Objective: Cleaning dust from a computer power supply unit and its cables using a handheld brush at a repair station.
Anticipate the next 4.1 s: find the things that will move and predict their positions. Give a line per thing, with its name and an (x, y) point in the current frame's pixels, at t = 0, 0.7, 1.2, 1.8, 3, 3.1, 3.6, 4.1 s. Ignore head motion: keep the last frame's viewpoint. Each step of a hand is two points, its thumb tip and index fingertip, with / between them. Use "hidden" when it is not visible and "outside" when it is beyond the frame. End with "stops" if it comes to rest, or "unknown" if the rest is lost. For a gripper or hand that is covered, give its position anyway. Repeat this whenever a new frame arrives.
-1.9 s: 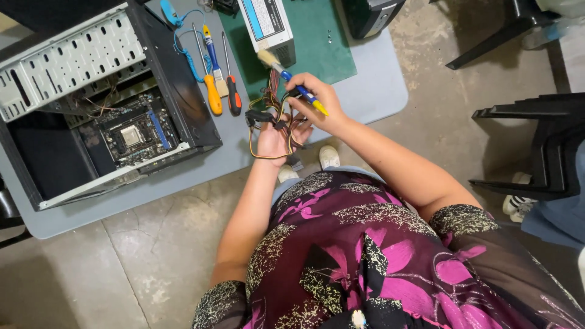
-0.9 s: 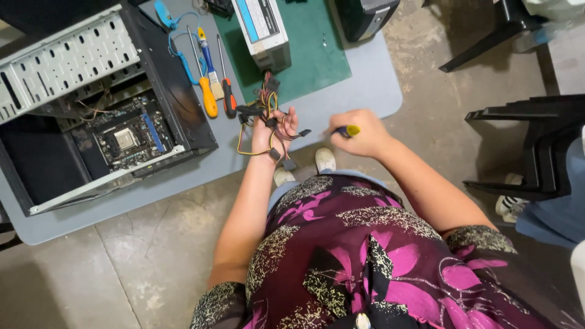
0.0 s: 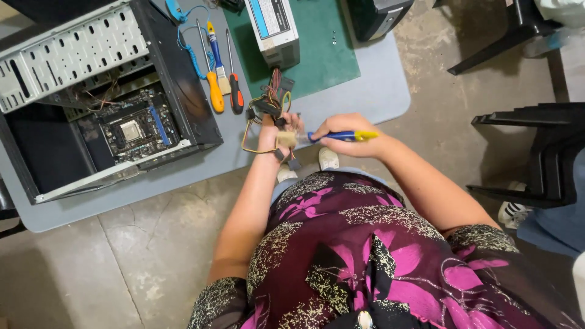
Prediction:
blue and yellow paintbrush: (327, 137) (318, 63) (305, 84) (298, 71) (303, 85) (306, 81) (292, 99) (307, 74)
multicolored power supply cable bundle: (272, 113) (275, 121) (280, 120) (278, 121) (287, 125) (285, 125) stops
left hand: (277, 108)/(282, 115) (287, 122)/(286, 132) (293, 121)/(296, 129) (285, 137)/(278, 140) (296, 139)/(290, 139) (296, 139)/(290, 137) (293, 146)/(275, 129) (291, 149)/(295, 144)
right hand: (320, 140)/(315, 139) (309, 59)/(314, 66) (300, 86)/(298, 85) (292, 70)/(290, 69) (299, 86)/(297, 81) (300, 84)/(299, 79) (294, 101)/(288, 97) (309, 80)/(305, 75)

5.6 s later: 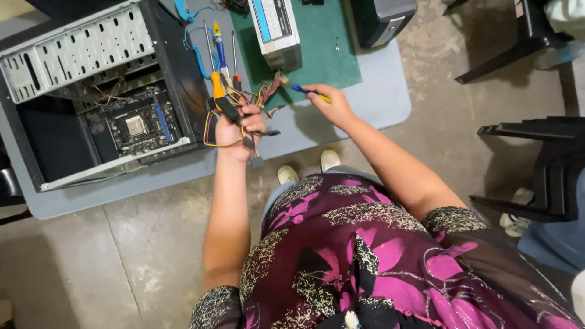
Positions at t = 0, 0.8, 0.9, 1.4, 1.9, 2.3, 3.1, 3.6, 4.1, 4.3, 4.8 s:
blue and yellow paintbrush: (304, 90) (293, 108) (304, 90) (296, 94) (295, 77) (279, 69) (269, 70) (287, 79) (302, 90) (323, 88) (317, 92)
multicolored power supply cable bundle: (241, 110) (237, 105) (237, 106) (266, 126) (276, 136) (275, 136) (280, 135) stops
left hand: (241, 113)/(238, 110) (226, 95)/(225, 93) (228, 94)/(226, 93) (276, 143)/(283, 136) (274, 162)/(283, 153) (275, 170)/(271, 166) (269, 162)/(270, 160) (268, 160)/(267, 159) (274, 170)/(265, 162) (270, 167)/(267, 165) (269, 164)/(269, 162)
right hand: (310, 95)/(302, 88) (293, 114)/(290, 110) (306, 99)/(301, 90) (304, 103)/(298, 93) (304, 79)/(296, 77) (277, 71)/(277, 69) (268, 76)/(271, 73) (286, 74)/(290, 75) (306, 89)/(307, 91) (326, 87)/(327, 88) (323, 90)/(324, 89)

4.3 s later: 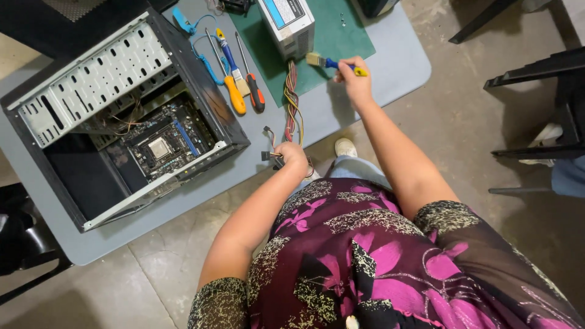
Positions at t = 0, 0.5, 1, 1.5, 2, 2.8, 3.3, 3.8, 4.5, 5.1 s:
blue and yellow paintbrush: (336, 65) (330, 72) (323, 72) (315, 84) (309, 88) (325, 69) (305, 82) (298, 84) (324, 69) (301, 81)
right hand: (340, 63)/(341, 64) (335, 69)/(336, 68) (325, 71)/(327, 66) (311, 96)/(315, 89) (306, 104)/(309, 98) (317, 87)/(319, 78) (305, 96)/(304, 94) (301, 101)/(298, 97) (322, 83)/(323, 83) (301, 99)/(301, 98)

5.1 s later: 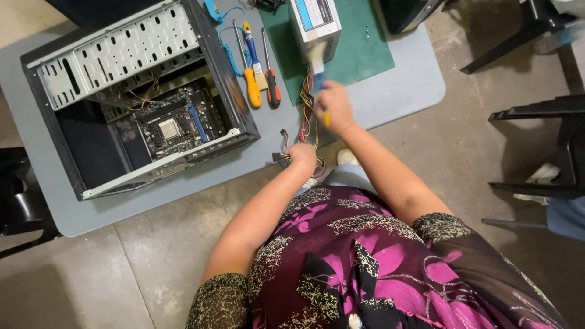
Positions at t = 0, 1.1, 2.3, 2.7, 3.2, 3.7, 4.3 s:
blue and yellow paintbrush: (321, 84) (319, 79) (346, 74) (383, 48) outside (393, 18) (390, 7)
grey power supply unit: (315, 26) (315, 26) (315, 26) (315, 26) (306, 20) (306, 24) (318, 44)
multicolored power supply cable bundle: (306, 128) (304, 127) (324, 111) (303, 44) (318, 1) outside (322, 10)
left hand: (304, 154)/(305, 155) (304, 152)/(304, 155) (339, 120)/(332, 132) (307, 25)/(310, 30) (352, 1)/(312, 5) outside (355, 15)/(311, 15)
right hand: (317, 102)/(319, 101) (319, 99)/(320, 96) (345, 85)/(345, 83) (382, 53)/(383, 47) outside (392, 18)/(391, 17) (387, 11)/(380, 3)

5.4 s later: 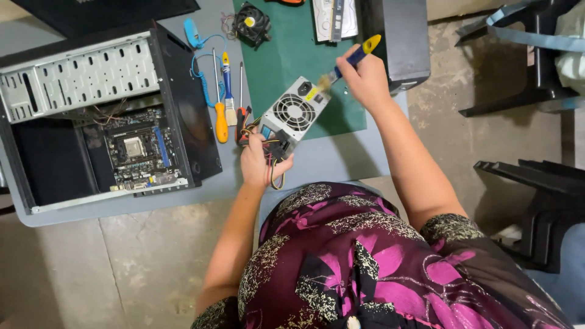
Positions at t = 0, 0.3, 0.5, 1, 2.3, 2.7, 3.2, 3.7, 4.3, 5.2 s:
blue and yellow paintbrush: (348, 62) (336, 71) (319, 90) (342, 73) (324, 70) (355, 45) (331, 66) (306, 74) (306, 69) (337, 73)
multicolored power supply cable bundle: (269, 144) (269, 145) (269, 146) (269, 146) (267, 144) (267, 135) (278, 128) (278, 130) (276, 125) (277, 123)
left hand: (292, 158)/(264, 143) (291, 159)/(264, 141) (290, 158)/(264, 141) (292, 159)/(264, 141) (290, 159)/(263, 139) (296, 157)/(278, 144) (286, 147)/(292, 146) (283, 152)/(292, 146) (283, 153)/(291, 144) (285, 154)/(291, 140)
right hand: (340, 59)/(343, 68) (328, 69)/(330, 74) (306, 93)/(309, 98) (333, 71)/(337, 75) (316, 71)/(316, 73) (345, 46)/(348, 48) (321, 73)/(333, 75) (294, 80)/(299, 85) (298, 67)/(301, 72) (329, 72)/(333, 74)

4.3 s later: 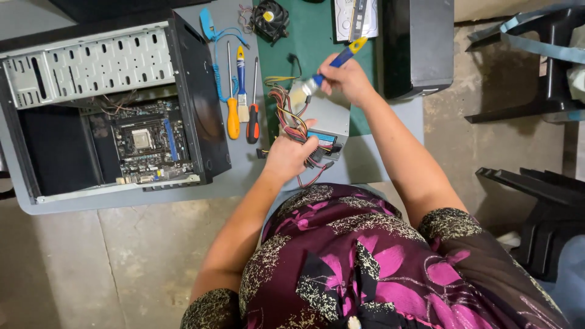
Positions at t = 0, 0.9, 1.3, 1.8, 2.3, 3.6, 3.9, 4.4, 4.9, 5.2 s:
blue and yellow paintbrush: (327, 70) (358, 76) (365, 79) (366, 85) (392, 70) (413, 95) (406, 94) (387, 101) (384, 110) (386, 111)
grey power supply unit: (319, 117) (319, 116) (319, 116) (319, 118) (318, 114) (326, 106) stops
multicolored power supply cable bundle: (292, 126) (293, 124) (293, 124) (294, 124) (295, 110) (266, 103) (283, 101) (314, 97) (304, 102) (304, 102)
left hand: (297, 154)/(307, 146) (299, 155)/(307, 142) (300, 153)/(307, 142) (308, 143)/(313, 139) (302, 145)/(310, 131) (278, 99)/(260, 93) (303, 107)/(280, 90) (335, 127)/(323, 105) (313, 128)/(298, 132) (267, 30)/(256, 36)
right hand: (320, 69)/(322, 74) (350, 75)/(353, 77) (359, 80)/(360, 81) (357, 85)/(359, 88) (385, 69)/(384, 72) (405, 90)/(404, 91) (398, 89)/(398, 86) (381, 99)/(380, 94) (378, 109)/(379, 103) (383, 109)/(383, 103)

